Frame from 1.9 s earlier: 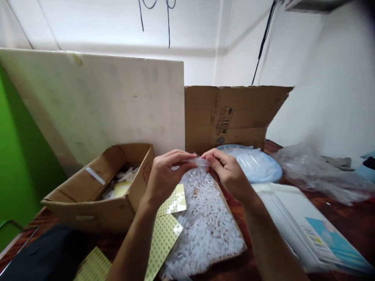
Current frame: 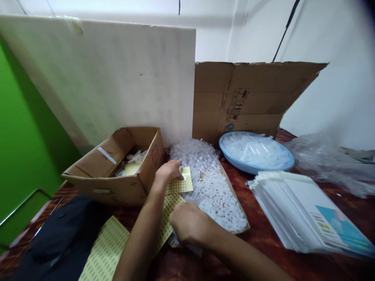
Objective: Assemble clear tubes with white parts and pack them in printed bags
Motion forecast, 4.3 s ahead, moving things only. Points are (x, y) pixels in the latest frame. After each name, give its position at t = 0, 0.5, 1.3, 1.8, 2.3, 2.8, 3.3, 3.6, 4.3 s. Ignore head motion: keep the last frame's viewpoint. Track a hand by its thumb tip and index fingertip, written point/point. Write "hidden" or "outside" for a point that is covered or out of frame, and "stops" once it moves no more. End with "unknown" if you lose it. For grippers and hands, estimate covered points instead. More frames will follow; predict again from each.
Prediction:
clear tube with white cap: hidden hidden (230, 144) (231, 145) (229, 145) (226, 146) (221, 147) (216, 149) (217, 149)
small yellow sticker sheet: (180, 180) (182, 178) (200, 149) (205, 147) (203, 149) (203, 149) (200, 140) (200, 141) (198, 143)
left hand: (181, 180)/(182, 167) (185, 174)/(183, 166) (203, 142)/(205, 133) (209, 142)/(210, 140) (206, 142)/(207, 142) (202, 143)/(204, 145) (211, 144)/(210, 149) (213, 146)/(212, 150) (214, 147)/(214, 145)
right hand: (181, 238)/(180, 228) (193, 210)/(190, 206) (212, 142)/(210, 147) (213, 144)/(211, 146) (211, 144)/(210, 149) (208, 145)/(207, 149) (210, 144)/(205, 147) (210, 147)/(206, 152) (209, 147)/(204, 151)

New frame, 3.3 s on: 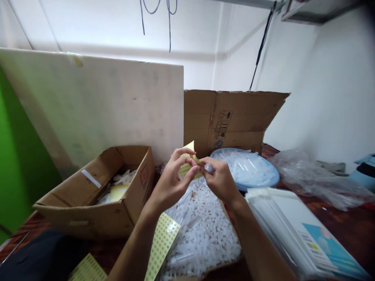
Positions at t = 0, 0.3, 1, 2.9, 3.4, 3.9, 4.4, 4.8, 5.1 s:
clear tube with white cap: (209, 169) (204, 170) (204, 171) (274, 147) (210, 158) (182, 155) (179, 156) (191, 168) (197, 174)
clear tube with white cap: hidden hidden hidden hidden (187, 221) (187, 221) (183, 214) (225, 152) (215, 153)
small yellow sticker sheet: (189, 162) (190, 162) (187, 164) (177, 199) stops
clear bag with printed card: (308, 230) (308, 230) (308, 230) (216, 163) (195, 172) (178, 160) (175, 157) (181, 169) (190, 172)
white adhesive backing strip: hidden hidden hidden (218, 135) (220, 147) (202, 138) (193, 134) (211, 152) (218, 156)
left hand: (197, 167)/(197, 172) (201, 169)/(200, 173) (201, 170)/(201, 167) (199, 162)/(196, 168) (188, 161)/(187, 171) (176, 160)/(169, 163) (171, 155)/(165, 159) (181, 167)/(174, 169) (188, 168)/(180, 172)
right hand: (198, 166)/(194, 169) (199, 168)/(195, 174) (197, 168)/(193, 172) (288, 136)/(274, 132) (223, 151)/(220, 149) (212, 155)/(202, 151) (192, 219)/(186, 216) (230, 151)/(237, 146) (225, 152)/(233, 147)

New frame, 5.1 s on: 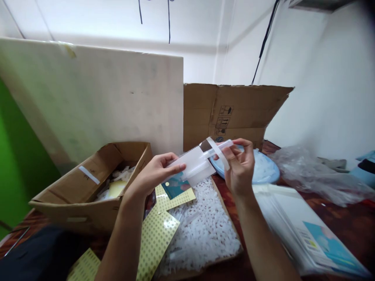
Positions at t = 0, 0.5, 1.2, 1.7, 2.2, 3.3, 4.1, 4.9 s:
clear tube with white cap: (216, 150) (193, 164) hidden hidden hidden hidden hidden hidden
clear bag with printed card: (189, 169) (187, 171) (184, 166) (203, 174) (205, 196) (207, 191) (200, 171) (191, 165)
white adhesive backing strip: (218, 153) (215, 152) (212, 150) (205, 147) (200, 162) (136, 163) hidden hidden
left hand: (187, 166)/(179, 170) (184, 165)/(176, 169) (180, 160)/(175, 165) (205, 169)/(210, 162) (199, 166)/(203, 164) (128, 155)/(126, 158) (202, 178)/(200, 161) (189, 153)/(187, 150)
right hand: (225, 149)/(234, 144) (207, 166)/(198, 166) (206, 166)/(198, 164) (207, 152)/(198, 154) (196, 168)/(193, 174) (200, 164)/(194, 169) (208, 150)/(202, 150) (205, 152)/(206, 155)

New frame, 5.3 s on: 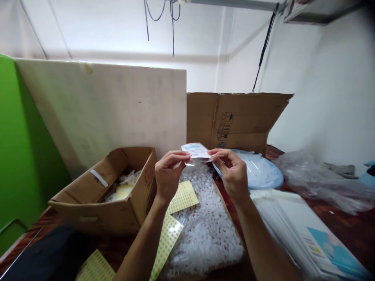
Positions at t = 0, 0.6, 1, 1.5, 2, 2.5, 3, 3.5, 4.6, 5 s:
clear bag with printed card: (196, 152) (199, 138) (195, 141) (191, 150) (200, 157) (198, 160) (198, 158) (206, 153) (205, 155) (207, 153)
left hand: (191, 159)/(190, 159) (185, 157)/(181, 158) (181, 149)/(189, 151) (188, 159)/(184, 162) (203, 176)/(196, 146) (205, 181)/(207, 166) (204, 178)/(207, 167) (193, 171)/(202, 167) (194, 171)/(200, 172) (193, 170)/(195, 171)
right hand: (211, 156)/(212, 158) (216, 158)/(218, 161) (215, 159)/(216, 161) (219, 155)/(210, 154) (206, 164)/(201, 159) (204, 165)/(198, 158) (204, 165)/(199, 156) (212, 160)/(210, 152) (211, 162)/(209, 154) (213, 162)/(212, 152)

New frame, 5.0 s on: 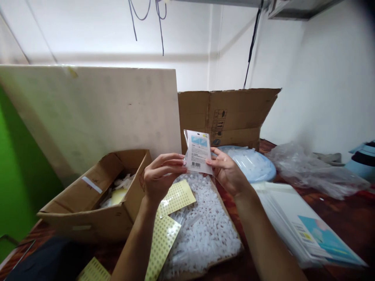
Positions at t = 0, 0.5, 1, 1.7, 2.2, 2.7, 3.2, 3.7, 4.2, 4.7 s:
clear bag with printed card: (199, 152) (202, 152) (203, 148) (204, 146) (200, 147) (202, 148) (201, 145) (204, 147) (200, 150) (195, 155)
left hand: (185, 170)/(187, 171) (188, 169)/(187, 174) (190, 166)/(186, 168) (185, 159)/(184, 161) (183, 157)/(178, 162) (186, 160)/(181, 163) (183, 157)/(180, 162) (189, 160)/(186, 163) (199, 170)/(191, 159) (193, 170)/(189, 172)
right hand: (205, 160)/(204, 151) (209, 160)/(208, 149) (210, 158)/(209, 146) (213, 155)/(213, 145) (208, 158)/(208, 146) (208, 156)/(206, 145) (208, 161)/(206, 145) (203, 162)/(204, 148) (198, 167)/(198, 150) (196, 171)/(194, 155)

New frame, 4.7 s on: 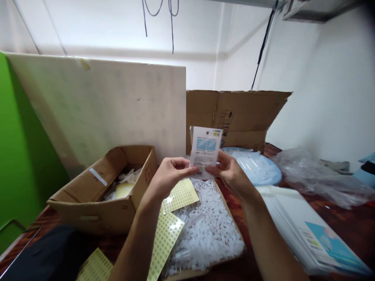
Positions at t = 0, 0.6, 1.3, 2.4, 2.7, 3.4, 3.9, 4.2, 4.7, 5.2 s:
clear bag with printed card: (205, 152) (210, 152) (210, 151) (211, 143) (213, 143) (209, 143) (208, 144) (217, 147) (213, 147) (214, 144)
left hand: (202, 168)/(198, 170) (204, 165)/(199, 174) (202, 160)/(196, 174) (195, 154)/(190, 153) (194, 153)/(191, 153) (187, 150)/(189, 149) (189, 150)/(189, 154) (191, 154)/(189, 157) (190, 153)/(190, 162) (183, 149)/(189, 171)
right hand: (205, 169)/(203, 152) (214, 168)/(209, 151) (217, 162)/(211, 148) (215, 158)/(212, 146) (215, 158)/(212, 146) (212, 157)/(211, 146) (213, 158)/(209, 146) (202, 160)/(204, 150) (206, 161)/(207, 149) (220, 157)/(216, 143)

